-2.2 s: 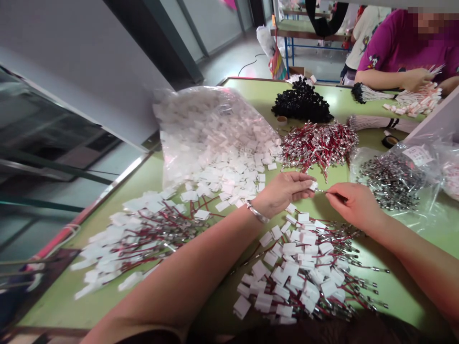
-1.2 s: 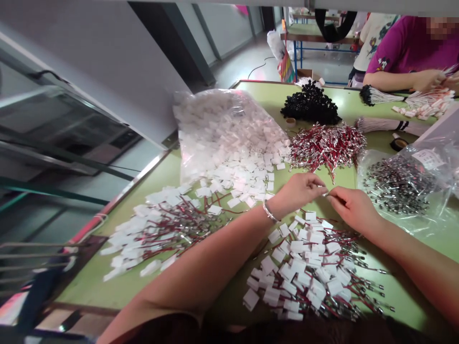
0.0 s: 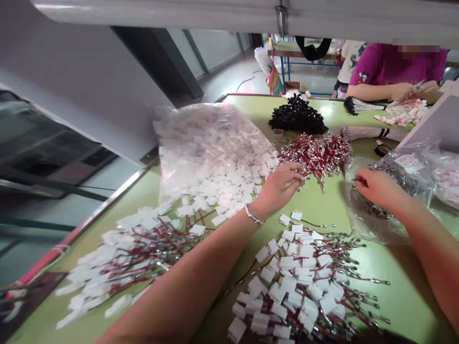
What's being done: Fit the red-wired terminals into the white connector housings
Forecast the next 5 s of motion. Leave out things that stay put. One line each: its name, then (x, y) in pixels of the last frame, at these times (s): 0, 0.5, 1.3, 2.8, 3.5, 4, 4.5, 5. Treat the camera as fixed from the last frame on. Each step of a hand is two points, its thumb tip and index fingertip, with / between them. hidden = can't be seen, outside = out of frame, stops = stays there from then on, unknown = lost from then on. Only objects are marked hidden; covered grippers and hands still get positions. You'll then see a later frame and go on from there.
red wire with metal terminals: (298, 176) (309, 189) (314, 204) (334, 192) (326, 197) (325, 200) (321, 204) (322, 205)
small glass fuse: (354, 183) (322, 189) (322, 203) hidden hidden hidden hidden hidden
white connector housing: hidden hidden hidden (272, 171) (308, 190) (311, 197) (314, 202) (315, 202)
left hand: (301, 183)/(305, 185) (312, 192)/(314, 195) (313, 202)/(319, 207) (273, 177)/(275, 171) (306, 190)/(307, 186) (314, 197)/(310, 195) (317, 200)/(312, 199) (318, 202)/(312, 200)
right hand: (358, 184)/(357, 186) (326, 191)/(323, 193) (324, 202)/(325, 209) (333, 193)/(330, 197) (327, 200)/(325, 205) (327, 200)/(329, 207) (320, 205)/(322, 209) (320, 205)/(322, 209)

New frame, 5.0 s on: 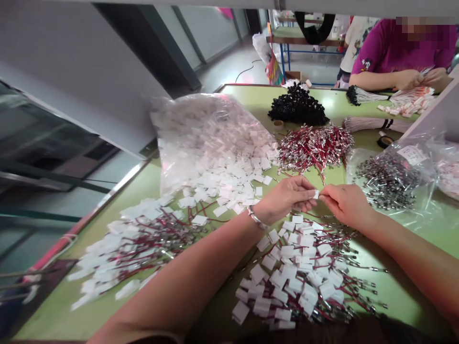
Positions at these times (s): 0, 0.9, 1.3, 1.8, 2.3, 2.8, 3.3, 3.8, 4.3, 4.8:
white connector housing: (316, 194) (297, 220) stops
red wire with metal terminals: hidden (296, 182) (299, 173) (313, 187) (321, 202) (316, 188) (334, 185) (326, 191) (328, 194) (324, 201)
small glass fuse: hidden hidden (350, 185) (325, 186) (328, 201) hidden hidden hidden hidden hidden
white connector housing: hidden hidden hidden hidden hidden hidden (274, 179) (306, 182) (315, 191) (316, 199)
left hand: (318, 193)/(312, 192) (296, 184)/(296, 186) (300, 175)/(302, 179) (318, 189)/(317, 199) (316, 202)/(317, 205) (317, 189)/(314, 199) (278, 184)/(276, 183) (307, 183)/(308, 179) (315, 193)/(315, 189) (319, 199)/(316, 197)
right hand: (321, 197)/(323, 200) (333, 191)/(333, 200) (354, 188)/(357, 191) (325, 189)/(321, 191) (322, 202)/(333, 211) (326, 193)/(317, 192) (333, 187)/(326, 188) (326, 191)/(329, 203) (328, 196)/(334, 205) (320, 202)/(327, 213)

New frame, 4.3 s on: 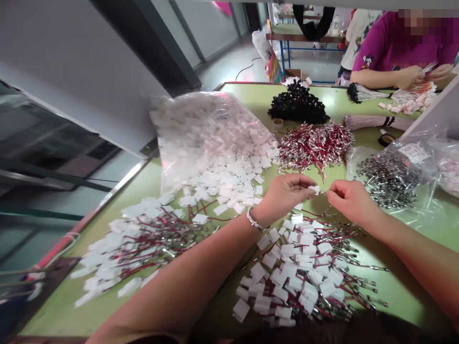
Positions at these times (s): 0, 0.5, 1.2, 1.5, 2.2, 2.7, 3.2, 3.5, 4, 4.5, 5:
red wire with metal terminals: hidden hidden (293, 175) (293, 175) (299, 175) (305, 177) (314, 184) (313, 185) (318, 199) (335, 186) (325, 184)
small glass fuse: hidden hidden hidden hidden (354, 170) (328, 184) (324, 184) (323, 184) (323, 198) hidden hidden
left hand: (315, 192)/(315, 187) (319, 198)/(316, 195) (265, 192)/(266, 193) (287, 183)/(286, 185) (295, 178)/(301, 181) (300, 179)/(308, 179) (317, 187)/(319, 191) (315, 188)/(315, 195) (314, 200)/(314, 205) (277, 180)/(278, 178) (281, 181)/(281, 179)
right hand: (328, 194)/(334, 203) (320, 200)/(327, 211) (368, 165)/(371, 175) (361, 176)/(357, 176) (359, 172)/(358, 173) (335, 185)/(330, 188) (327, 187)/(324, 189) (327, 188)/(323, 189) (325, 202)/(325, 210) (352, 187)/(352, 189) (328, 186)/(334, 190)

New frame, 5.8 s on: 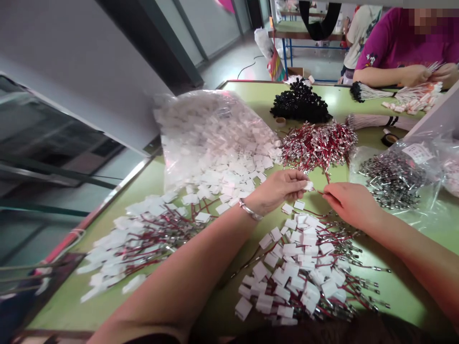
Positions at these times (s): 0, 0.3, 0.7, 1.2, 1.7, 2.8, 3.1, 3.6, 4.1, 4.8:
white connector housing: (309, 186) (316, 192) (314, 198) hidden hidden hidden hidden hidden hidden hidden
white connector housing: hidden hidden hidden (269, 181) (288, 173) (311, 187) (313, 189) (315, 192) (315, 200) (307, 190)
red wire with metal terminals: hidden hidden hidden hidden (333, 181) (326, 190) (328, 190) (325, 193) (320, 197) (323, 190)
left hand: (308, 185)/(307, 183) (316, 191)/(312, 190) (318, 192)/(317, 191) (272, 184)/(274, 184) (293, 176)/(289, 174) (313, 188)/(313, 182) (311, 187)/(313, 184) (318, 192)/(318, 189) (317, 196)/(318, 197) (311, 191)/(313, 189)
right hand: (327, 196)/(327, 199) (328, 197)/(328, 202) (326, 202)/(326, 208) (363, 172)/(363, 179) (341, 185)/(343, 191) (328, 191)/(326, 195) (331, 190)/(329, 195) (326, 193)/(327, 197) (323, 203)/(324, 208) (348, 175)/(348, 183)

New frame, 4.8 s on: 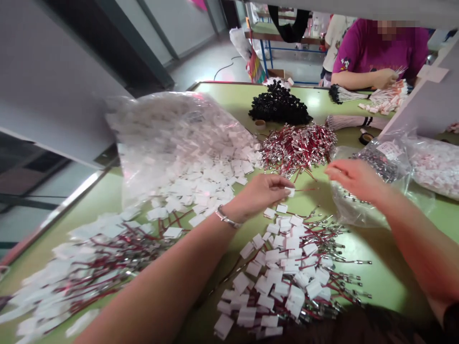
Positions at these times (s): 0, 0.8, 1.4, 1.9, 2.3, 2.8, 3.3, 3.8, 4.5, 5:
white connector housing: (290, 192) (287, 192) hidden hidden hidden hidden hidden (275, 202) hidden hidden
red wire with metal terminals: (306, 191) (301, 191) (297, 186) (297, 187) (300, 192) (306, 215) (302, 194) (291, 210) hidden hidden
small glass fuse: hidden (344, 182) (312, 182) (306, 186) (306, 191) hidden hidden hidden hidden hidden
red wire with metal terminals: hidden hidden hidden hidden hidden hidden hidden (280, 171) (296, 189) (299, 191)
small glass fuse: hidden hidden hidden hidden hidden hidden hidden (348, 176) (308, 189) (305, 189)
left hand: (294, 193)/(296, 191) (299, 188)/(298, 193) (299, 187)/(300, 193) (300, 187)/(303, 194) (300, 193)/(302, 197) (306, 211)/(291, 226) (302, 197)/(306, 200) (280, 171)/(283, 174) (299, 190)/(297, 200) (300, 192)/(295, 205)
right hand: (328, 174)/(329, 182) (351, 186)/(351, 191) (318, 184)/(311, 186) (312, 188)/(305, 187) (309, 191)/(305, 195) (318, 179)/(319, 181) (307, 193)/(309, 201) (352, 180)/(353, 183) (312, 191)/(308, 194) (308, 191)/(303, 194)

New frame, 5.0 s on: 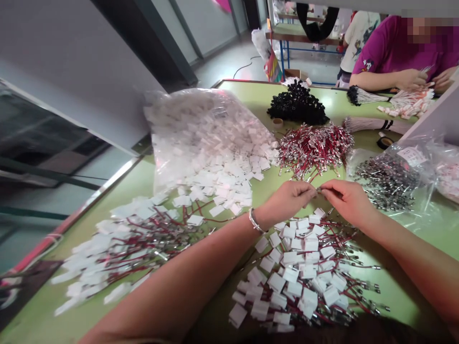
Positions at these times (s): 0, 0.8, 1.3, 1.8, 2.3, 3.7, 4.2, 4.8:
red wire with metal terminals: (314, 191) (317, 191) (315, 192) (320, 193) (325, 191) hidden hidden hidden
small glass fuse: (321, 190) (332, 188) hidden hidden hidden hidden hidden hidden
white connector housing: hidden hidden (267, 166) (297, 174) (310, 187) hidden hidden hidden
left hand: (316, 193)/(310, 206) (309, 188)/(313, 193) (266, 174)/(257, 174) (295, 175)/(298, 172) (310, 187)/(310, 183) (313, 192)/(313, 197) (290, 169)/(289, 163) (287, 187)/(289, 195)
right hand: (324, 192)/(318, 195) (333, 189)/(330, 186) (333, 186)/(329, 189) (330, 189)/(327, 194) (328, 191)/(324, 195) (368, 193)/(372, 191) (363, 195)/(366, 199) (369, 203)/(367, 202)

